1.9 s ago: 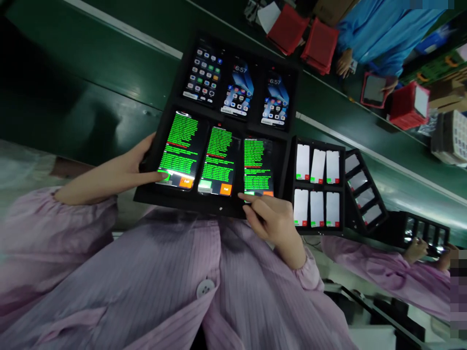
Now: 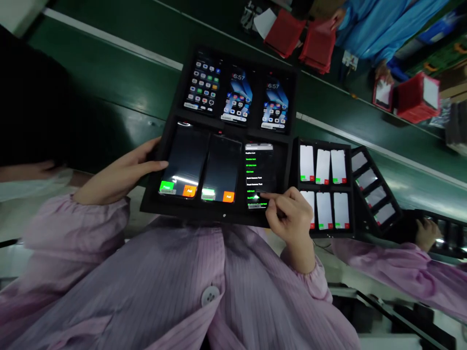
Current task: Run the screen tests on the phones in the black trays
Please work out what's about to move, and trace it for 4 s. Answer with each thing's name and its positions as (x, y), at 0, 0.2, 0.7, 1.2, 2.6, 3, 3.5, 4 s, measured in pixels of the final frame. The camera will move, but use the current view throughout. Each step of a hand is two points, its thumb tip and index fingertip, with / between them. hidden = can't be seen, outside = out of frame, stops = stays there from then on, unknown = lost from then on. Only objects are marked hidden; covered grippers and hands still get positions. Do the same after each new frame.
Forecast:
black tray of six phones: (225, 136) (224, 133) (226, 149) (230, 148) (228, 147) (227, 144) stops
left hand: (173, 160)/(173, 136) (175, 159)/(173, 136) (205, 95)/(184, 68) (208, 108)/(183, 62) (202, 78)/(197, 69) (202, 100)/(191, 79) (198, 92)/(192, 82) (202, 102)/(196, 84)
right hand: (271, 198)/(271, 221) (268, 200)/(271, 222) (286, 137)/(279, 140) (276, 126)/(269, 119) (283, 125)/(277, 116) (279, 133)/(270, 134) (281, 130)/(272, 133) (241, 134)/(237, 129)

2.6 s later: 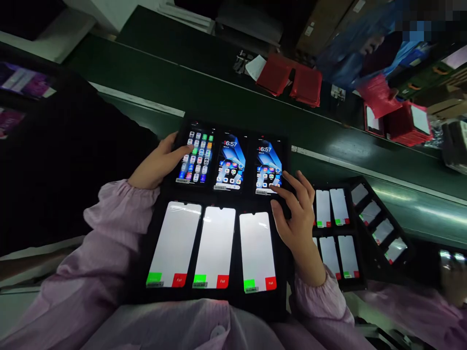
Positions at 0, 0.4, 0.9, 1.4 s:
left hand: (192, 145)/(188, 132) (191, 168)/(181, 142) (187, 162)/(182, 147) (191, 173)/(186, 148)
right hand: (274, 198)/(268, 187) (272, 199)/(263, 197) (274, 193)/(265, 192) (233, 199)/(228, 192)

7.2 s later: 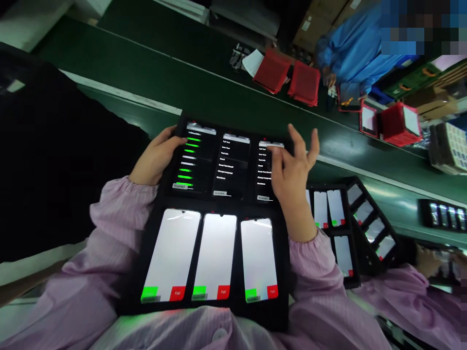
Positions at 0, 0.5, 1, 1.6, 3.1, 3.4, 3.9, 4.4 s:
left hand: (187, 138)/(188, 125) (182, 139)/(185, 126) (183, 143)/(186, 126) (187, 140)/(186, 126) (190, 171)/(183, 141) (191, 173)/(182, 140) (178, 167)/(183, 138) (184, 167)/(182, 136)
right hand: (266, 153)/(260, 148) (274, 151)/(265, 157) (274, 150)/(263, 158) (248, 159)/(241, 156) (261, 199)/(254, 198) (223, 203)/(219, 200) (246, 191)/(239, 202) (249, 187)/(241, 197)

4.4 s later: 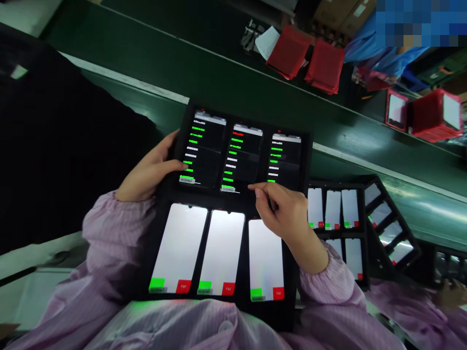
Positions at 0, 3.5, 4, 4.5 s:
black tray of six phones: (231, 202) (345, 258) stops
right hand: (258, 186)/(250, 197) (265, 249)/(262, 238) (236, 205)/(239, 183) (227, 226)/(234, 202)

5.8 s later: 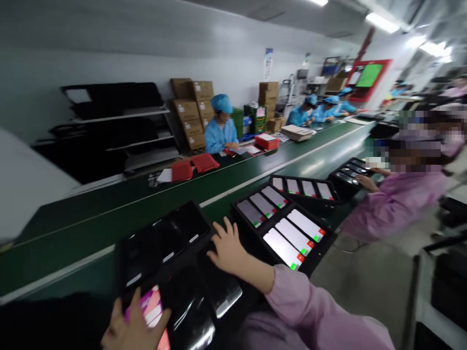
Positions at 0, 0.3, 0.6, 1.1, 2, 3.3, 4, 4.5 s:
black tray of six phones: (179, 277) (179, 277) (179, 277) (179, 277) (176, 275) (184, 290) (187, 285) (187, 285)
left hand: (165, 309)/(133, 286) (160, 300)/(134, 286) (162, 304)/(139, 288) (161, 305)/(136, 288) outside/(111, 331) outside/(112, 348) (153, 251)/(124, 247) (153, 252)/(125, 246)
right hand: (206, 254)/(207, 240) (208, 244)/(208, 242) (212, 267)/(214, 249) (216, 276)/(222, 260) (234, 298)/(223, 294) (226, 265)/(228, 258) (183, 238)/(197, 216) (181, 242)/(181, 234)

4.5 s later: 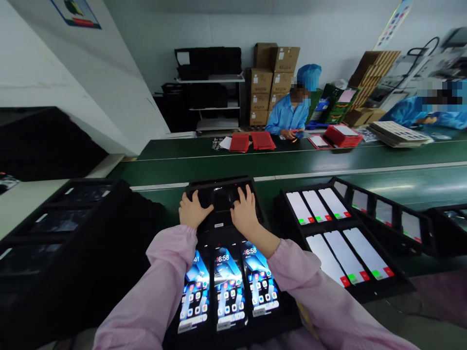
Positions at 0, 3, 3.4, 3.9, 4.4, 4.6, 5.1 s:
left hand: (210, 205)/(194, 191) (193, 221)/(186, 210) (193, 227)/(186, 213) (197, 233)/(187, 213) (197, 226)/(187, 212) (192, 224)/(186, 213) (196, 209)/(191, 202)
right hand: (232, 207)/(233, 201) (228, 224)/(228, 227) (229, 233)/(228, 234) (237, 223)/(231, 226) (252, 221)/(245, 221) (253, 216)/(245, 214) (226, 209)/(223, 208)

